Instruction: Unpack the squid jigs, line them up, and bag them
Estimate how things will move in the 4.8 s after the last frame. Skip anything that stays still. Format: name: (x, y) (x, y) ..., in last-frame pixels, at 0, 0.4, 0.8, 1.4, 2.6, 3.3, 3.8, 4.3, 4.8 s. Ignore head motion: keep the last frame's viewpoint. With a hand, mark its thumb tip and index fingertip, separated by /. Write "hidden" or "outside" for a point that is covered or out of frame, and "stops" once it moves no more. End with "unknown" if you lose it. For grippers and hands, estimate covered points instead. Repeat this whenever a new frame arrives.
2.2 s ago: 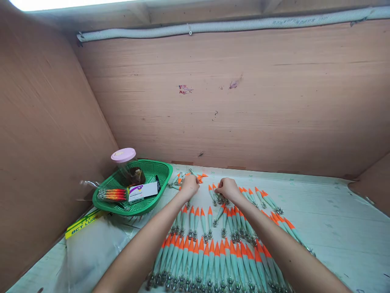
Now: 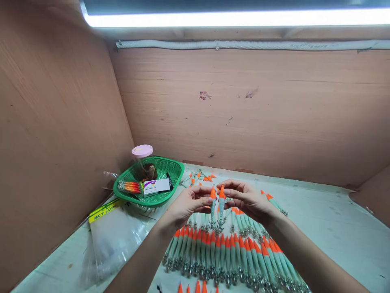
orange and mint squid jig: (213, 204) (172, 288) outside hidden hidden hidden hidden hidden hidden
orange and mint squid jig: (222, 202) (178, 286) outside hidden hidden hidden hidden hidden hidden
orange and mint squid jig: hidden hidden hidden (195, 183) (195, 187) (217, 186) (228, 189) (224, 191) (224, 195)
orange and mint squid jig: hidden hidden hidden (205, 191) (214, 183) (231, 173) (233, 174) (233, 182) (234, 188)
left hand: (217, 200)/(216, 193) (178, 283)/(178, 263) outside (198, 195)/(201, 195) (200, 186)/(198, 185) (218, 188)/(220, 181) (240, 199)/(230, 194) (231, 199)/(228, 200) (228, 201)/(224, 204)
right hand: (224, 191)/(219, 188) (179, 269)/(182, 258) (172, 288)/(171, 287) (205, 188)/(206, 187) (211, 182)/(212, 183) (230, 177)/(232, 177) (231, 180)/(234, 180) (232, 190)/(232, 188) (234, 198)/(231, 195)

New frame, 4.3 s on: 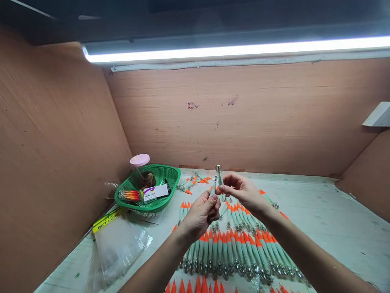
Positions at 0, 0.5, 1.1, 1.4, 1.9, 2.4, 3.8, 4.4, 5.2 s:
orange and mint squid jig: (213, 189) (213, 192) (210, 195) (196, 187) (200, 179) hidden hidden hidden hidden
orange and mint squid jig: (220, 180) (221, 185) (229, 195) (230, 192) (211, 178) hidden hidden hidden hidden
orange and mint squid jig: hidden hidden hidden hidden hidden (195, 179) (222, 237) (230, 255) hidden
orange and mint squid jig: hidden hidden hidden hidden hidden (202, 180) (238, 245) (241, 255) hidden
left hand: (219, 194)/(218, 196) (216, 197)/(215, 200) (214, 200)/(212, 202) (196, 188)/(193, 182) (203, 180)/(203, 178) (192, 182)/(193, 179) (222, 232)/(227, 225) (233, 249)/(238, 242) (198, 188)/(198, 185)
right hand: (219, 186)/(221, 186) (221, 193)/(220, 192) (227, 204)/(225, 200) (235, 201)/(228, 199) (208, 178)/(213, 183) (203, 178)/(204, 177) (244, 239)/(233, 219) (238, 245)/(241, 244) (215, 182)/(221, 186)

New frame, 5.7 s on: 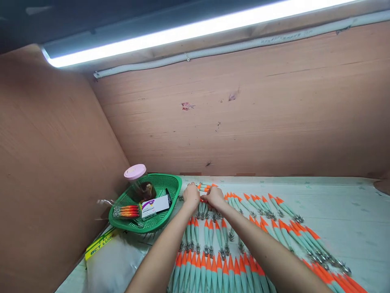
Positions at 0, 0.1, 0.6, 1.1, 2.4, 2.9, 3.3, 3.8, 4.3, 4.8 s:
pair of orange and mint squid jigs: hidden hidden hidden (167, 217) (196, 254) (200, 289) outside outside outside outside
orange and mint squid jig: hidden hidden hidden (188, 200) (229, 249) outside outside outside outside outside
left hand: (197, 193)/(195, 188) (198, 191)/(195, 188) (198, 186)/(196, 185) (165, 214)/(169, 210) (191, 247)/(196, 243) (198, 281)/(206, 274) (199, 291)/(207, 277) (208, 291)/(213, 288) (216, 275)/(218, 288) (224, 285)/outside
right hand: (202, 193)/(204, 196) (205, 197)/(208, 200) (224, 203)/(229, 209) (185, 200)/(187, 197) (236, 252)/(230, 239) outside outside/(233, 291) outside/(251, 290) outside outside

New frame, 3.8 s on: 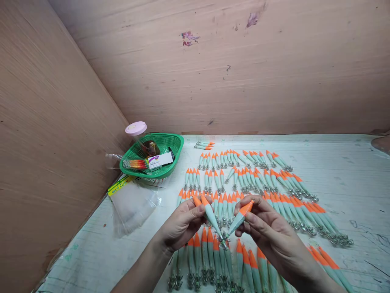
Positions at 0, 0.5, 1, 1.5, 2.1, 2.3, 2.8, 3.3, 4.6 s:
pair of orange and mint squid jigs: (208, 212) (218, 209) (223, 212) (227, 219) (194, 156) (196, 159) hidden hidden hidden
orange and mint squid jig: (240, 217) (243, 222) (254, 227) (258, 238) hidden hidden hidden (291, 237) (255, 239)
orange and mint squid jig: hidden hidden hidden hidden hidden hidden (209, 146) (231, 177) (178, 188)
left hand: (209, 206)/(212, 206) (215, 198)/(216, 206) (221, 204)/(222, 211) (222, 209)/(227, 213) (207, 146)/(203, 145) (205, 151)/(201, 149) (211, 147)/(209, 144) (236, 170)/(233, 167) (176, 186)/(179, 183)
right hand: (249, 212)/(243, 205) (258, 222)/(252, 219) (268, 234)/(266, 231) (283, 251)/(281, 246) unknown

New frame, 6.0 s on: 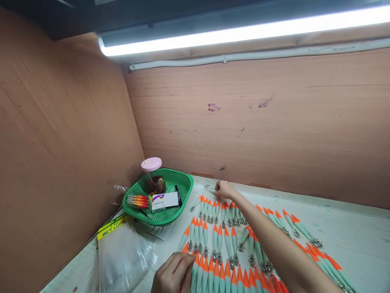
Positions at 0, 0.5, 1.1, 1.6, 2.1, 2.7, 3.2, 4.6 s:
orange and mint squid jig: (212, 191) (207, 196) (197, 194) (210, 191) outside outside outside outside
left hand: (188, 266)/(197, 263) (188, 268)/(197, 263) (189, 270)/(198, 268) (191, 273)/(201, 267) outside outside outside outside
right hand: (211, 190)/(212, 188) (208, 195)/(209, 195) (196, 194)/(196, 193) (208, 192)/(210, 192) outside outside outside outside

